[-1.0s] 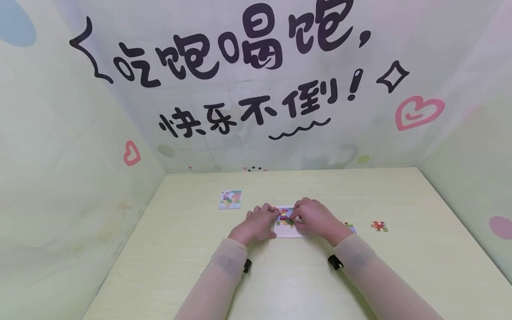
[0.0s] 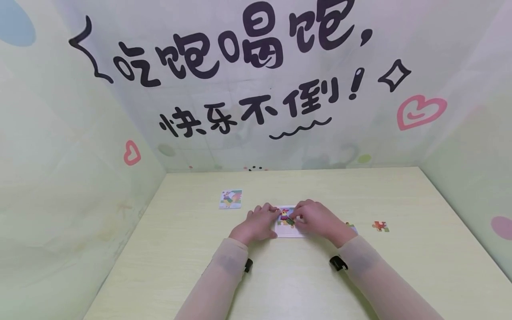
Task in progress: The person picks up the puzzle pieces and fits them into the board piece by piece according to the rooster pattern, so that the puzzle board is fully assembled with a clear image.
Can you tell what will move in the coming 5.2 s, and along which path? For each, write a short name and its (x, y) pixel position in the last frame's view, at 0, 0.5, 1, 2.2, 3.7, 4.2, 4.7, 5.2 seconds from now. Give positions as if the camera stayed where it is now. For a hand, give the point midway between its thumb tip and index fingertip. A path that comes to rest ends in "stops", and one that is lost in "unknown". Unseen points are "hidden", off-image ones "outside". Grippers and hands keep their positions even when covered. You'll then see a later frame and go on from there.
right hand: (296, 223) (306, 220) (318, 218) (347, 218) (378, 225) (386, 228) (385, 228) (379, 226)

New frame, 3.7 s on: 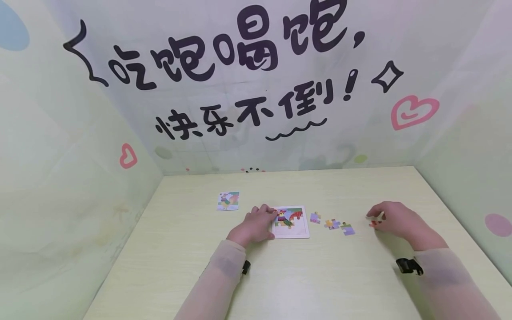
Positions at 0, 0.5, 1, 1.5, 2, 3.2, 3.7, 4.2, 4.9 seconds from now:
red rooster-tail puzzle piece: (376, 224) (376, 224) (375, 223) (372, 221) (359, 217) (324, 218) (315, 219) (305, 219) (298, 221)
right hand: (374, 224) (382, 226) (381, 227) (375, 225) (361, 223) (326, 222) (318, 224) (309, 224) (302, 224)

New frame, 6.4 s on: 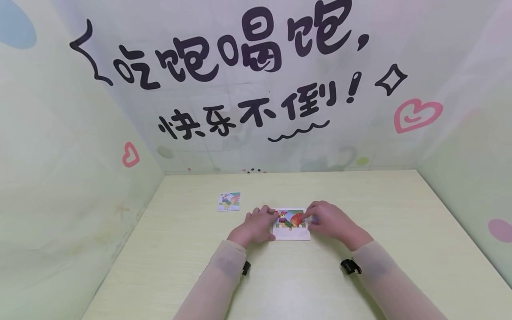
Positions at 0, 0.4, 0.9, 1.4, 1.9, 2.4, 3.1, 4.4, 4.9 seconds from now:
purple corner puzzle piece: (316, 220) (316, 220) (316, 221) (316, 221) (316, 221) (309, 221) (296, 228) (282, 232) (281, 232)
right hand: (307, 225) (316, 225) (319, 224) (320, 225) (320, 226) (314, 227) (300, 232) (285, 236) (285, 237)

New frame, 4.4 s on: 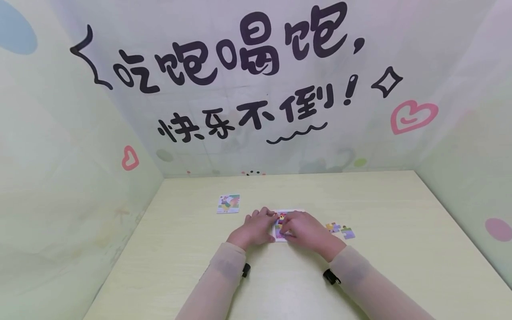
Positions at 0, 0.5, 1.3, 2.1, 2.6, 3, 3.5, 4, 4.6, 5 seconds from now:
right hand: (284, 237) (285, 238) (284, 237) (309, 231) (320, 228) (326, 225) (332, 225) (335, 228) stops

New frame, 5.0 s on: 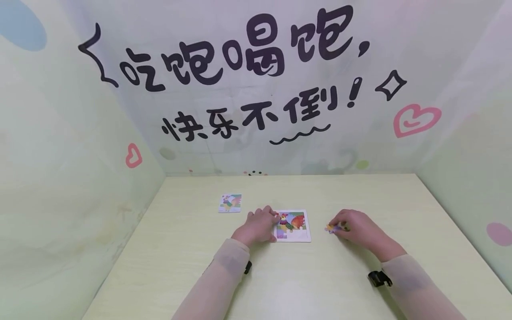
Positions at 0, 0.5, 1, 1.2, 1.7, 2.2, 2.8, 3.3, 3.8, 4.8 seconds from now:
yellow and purple puzzle piece: (333, 228) (332, 229) (331, 228) (328, 228) (322, 230) (318, 230) (312, 231) (306, 232) (300, 233) (292, 235)
right hand: (334, 232) (334, 233) (332, 233) (330, 233) (324, 233) (319, 234) (314, 234) (309, 235) (303, 238) (298, 239)

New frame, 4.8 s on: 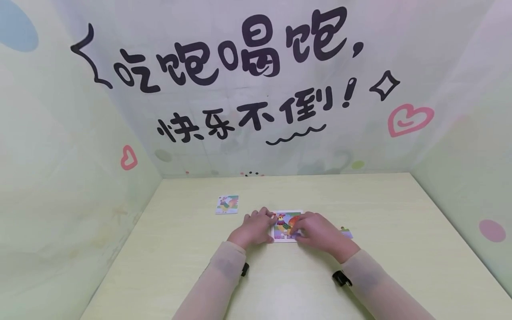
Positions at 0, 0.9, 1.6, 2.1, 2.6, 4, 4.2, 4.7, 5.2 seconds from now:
right hand: (295, 239) (292, 239) (292, 239) (291, 238) (291, 236) (324, 229) (329, 230) (338, 230) (344, 233)

